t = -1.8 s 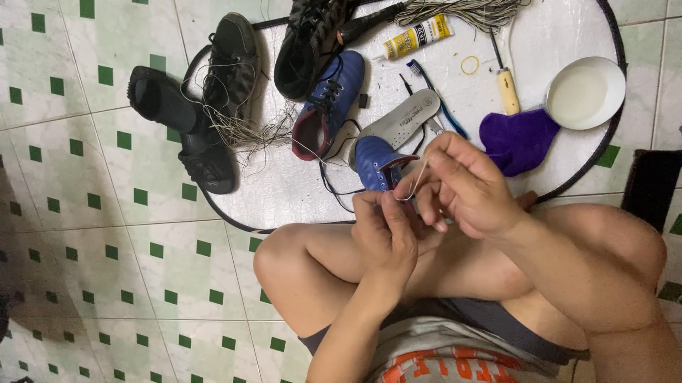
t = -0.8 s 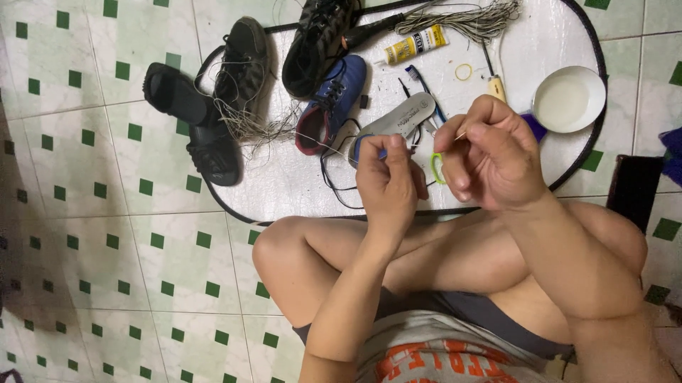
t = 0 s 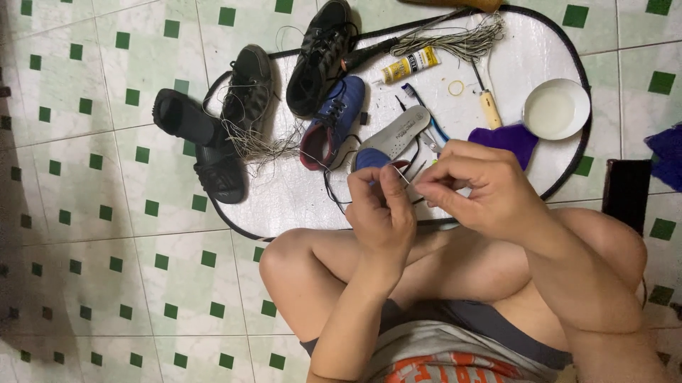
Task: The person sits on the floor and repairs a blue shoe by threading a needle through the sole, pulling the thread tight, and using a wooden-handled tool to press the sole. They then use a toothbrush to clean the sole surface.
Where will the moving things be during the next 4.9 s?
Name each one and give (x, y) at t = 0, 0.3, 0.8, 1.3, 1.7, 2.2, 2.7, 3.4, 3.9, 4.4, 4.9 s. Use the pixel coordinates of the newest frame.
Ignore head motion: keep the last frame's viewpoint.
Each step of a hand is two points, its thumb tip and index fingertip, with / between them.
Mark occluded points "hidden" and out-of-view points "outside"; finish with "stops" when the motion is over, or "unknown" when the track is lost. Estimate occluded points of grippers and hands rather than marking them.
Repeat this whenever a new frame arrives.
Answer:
wooden-handled stitching awl: (403, 178) (403, 169) (401, 172) (398, 171) (397, 172) (396, 172) (396, 174) (401, 185) (414, 198) (394, 182) (403, 191)
strand of pale thread: (416, 177) (421, 170) (417, 170) (416, 169) (415, 169) (415, 169) (414, 171) (418, 183) (430, 196) (413, 189) (424, 199)
left hand: (387, 173)/(386, 177) (389, 174)/(388, 178) (385, 179)/(381, 184) (382, 178)/(380, 183) (383, 178)/(379, 183) (383, 178)/(380, 185) (384, 181)/(382, 187) (388, 190)/(392, 193) (405, 199)/(395, 203) (384, 188)/(376, 198) (390, 195)/(389, 205)
right hand: (420, 184)/(420, 186) (429, 170)/(430, 184) (433, 162)/(433, 166) (432, 161)/(435, 167) (432, 161)/(433, 170) (434, 161)/(435, 168) (433, 162)/(434, 168) (424, 170)/(425, 175) (461, 163)/(449, 180) (431, 187)/(438, 196) (431, 177)/(436, 182)

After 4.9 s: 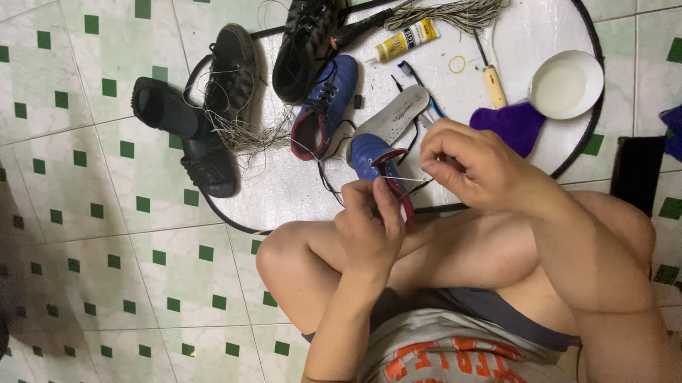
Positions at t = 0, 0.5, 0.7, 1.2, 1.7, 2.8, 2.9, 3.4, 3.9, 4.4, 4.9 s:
wooden-handled stitching awl: (392, 178) (362, 208) (361, 202) (380, 177) (398, 186) (391, 182) (393, 182) (350, 208) (382, 176) (401, 188) (379, 171)
strand of pale thread: (415, 186) (412, 185) (405, 176) (403, 183) (420, 191) (416, 188) (418, 188) (402, 181) (403, 180) (419, 195) (398, 175)
left hand: (377, 183)/(377, 193) (386, 179)/(381, 191) (373, 173)/(368, 184) (370, 181)/(368, 189) (390, 189)/(381, 199) (381, 186)/(377, 195) (383, 188)/(378, 196) (369, 182)/(368, 192) (366, 181)/(366, 189) (388, 192)/(379, 198) (362, 176)/(359, 187)
right hand: (421, 162)/(427, 168) (422, 175)/(433, 178) (417, 185)/(432, 191) (417, 164)/(424, 170) (420, 164)/(432, 169) (422, 162)/(432, 169) (420, 164)/(432, 170) (416, 179)/(430, 178) (421, 171)/(427, 174) (424, 175)/(435, 184) (417, 173)/(426, 177)

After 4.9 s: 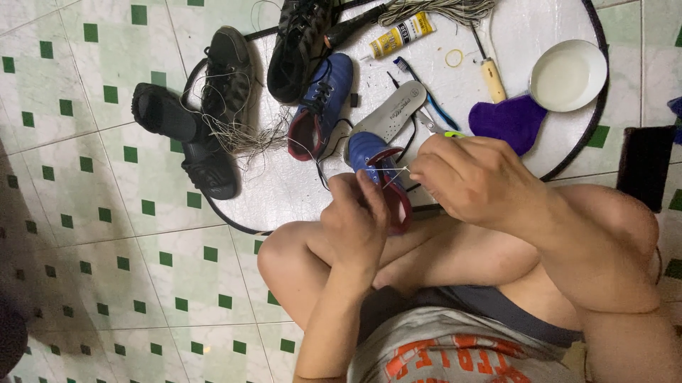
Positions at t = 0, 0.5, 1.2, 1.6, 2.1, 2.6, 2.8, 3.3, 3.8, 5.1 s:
blue shoe with red lining, unlaced: (377, 169) (377, 169) (377, 169) (379, 175) (385, 176) (384, 176) (386, 175) (387, 181) (387, 182) (387, 175)
wooden-handled stitching awl: (377, 170) (392, 175) (397, 169) (465, 161) (428, 140) (431, 153) (426, 154) (431, 120) (417, 181) (477, 171)
strand of pale thread: (395, 174) (409, 172) (368, 163) (380, 145) (377, 152) (378, 154) (377, 153) (353, 143) (362, 154) (359, 150)
left hand: (360, 176)/(357, 187) (376, 178)/(381, 187) (339, 200)/(321, 193) (381, 198)/(347, 178) (378, 188)/(385, 188) (386, 185)/(390, 172) (399, 180)/(390, 179) (356, 178)/(370, 167) (365, 173)/(364, 167) (372, 193)/(365, 188)
right hand: (413, 173)/(423, 177) (400, 159)/(399, 168) (419, 135)/(391, 146) (449, 97)/(429, 109) (438, 135)/(421, 143) (434, 136)/(414, 148) (425, 146)/(410, 144) (447, 119)/(428, 110) (410, 178)/(408, 187) (412, 188)/(416, 193)

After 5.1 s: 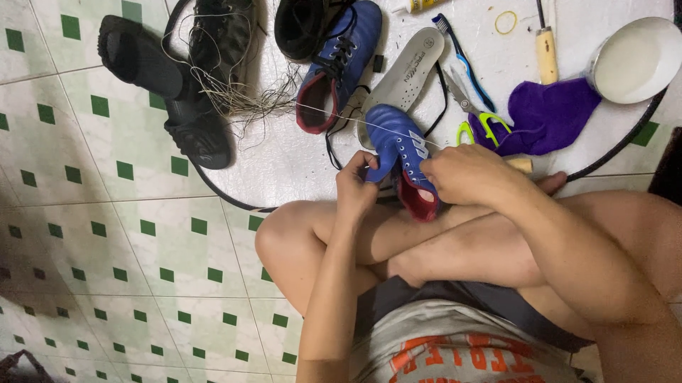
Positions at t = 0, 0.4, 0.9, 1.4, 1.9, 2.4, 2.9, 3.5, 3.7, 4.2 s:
blue shoe with red lining, unlaced: (403, 157) (399, 160) (402, 164) (402, 162) (401, 161) (401, 162) (400, 163) (407, 166) (408, 165) (420, 162)
wooden-handled stitching awl: (509, 165) (492, 162) (506, 152) (494, 161) (493, 140) (480, 133) (474, 126) (446, 160) (453, 174) (478, 161)
strand of pale thread: (375, 126) (369, 124) (371, 127) (375, 126) (367, 123) (368, 121) (368, 121) (380, 179) (382, 173) (392, 169)
left hand: (383, 174)/(377, 169) (388, 169)/(378, 166) (385, 169)/(380, 166) (386, 170)/(379, 166) (419, 200)/(386, 188) (405, 200)/(402, 181) (414, 193)/(410, 188) (405, 193)/(405, 197) (398, 194)/(400, 195) (399, 192)/(396, 196)
right hand: (432, 176)/(434, 181) (423, 181)/(425, 180) (435, 172)/(440, 179) (428, 173)/(431, 184) (429, 166)/(434, 176) (426, 176)/(428, 169) (425, 173)/(430, 171) (453, 169)/(445, 157) (454, 186)/(448, 175) (499, 160)/(486, 170)

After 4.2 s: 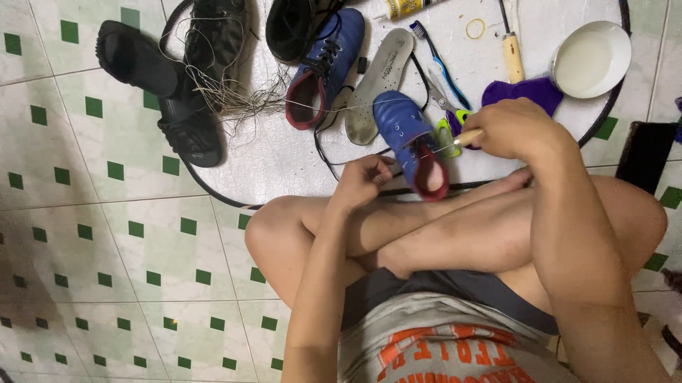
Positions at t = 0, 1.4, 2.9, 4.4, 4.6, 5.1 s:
wooden-handled stitching awl: (462, 139) (454, 152) (495, 125) (454, 136) (465, 141) (476, 117)
strand of pale thread: (384, 152) (425, 174) (428, 169) (429, 160) (440, 170) (386, 108)
left hand: (390, 174)/(388, 178) (422, 188)/(418, 180) (422, 180)/(417, 186) (432, 172)/(421, 163) (426, 176)/(414, 164) (391, 182)/(385, 162)
right hand: (482, 136)/(471, 148) (452, 157)/(443, 151) (455, 166)/(442, 150) (448, 146)/(453, 156) (453, 158)/(460, 164) (481, 130)/(493, 136)

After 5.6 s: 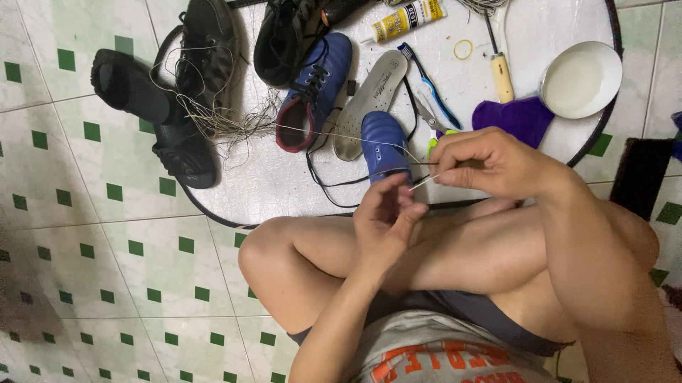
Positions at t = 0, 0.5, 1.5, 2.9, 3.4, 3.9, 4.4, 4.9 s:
blue shoe with red lining, unlaced: (387, 156) (387, 156) (387, 156) (390, 166) (391, 162) (371, 177) (374, 209) (363, 206)
wooden-handled stitching awl: (443, 164) (445, 175) (479, 40) (466, 81) stops
strand of pale thread: (420, 183) (418, 182) (250, 124) stops
blue and white toothbrush: (429, 85) (429, 85) (429, 85) (429, 85) (429, 85) (429, 85) (441, 73) (419, 206)
left hand: (422, 205)/(405, 177) (415, 173)/(417, 160) (303, 166)/(285, 143) (371, 184)/(390, 175) (391, 199)/(392, 185) (386, 166)/(382, 169) (397, 221)/(375, 187) (383, 224)/(374, 182)
right hand: (441, 181)/(443, 186) (436, 186)/(443, 199) (467, 76)/(457, 48) (412, 176)/(387, 160) (405, 170)/(399, 164) (406, 166)/(399, 158) (449, 103)/(460, 101) (458, 220)/(456, 212)

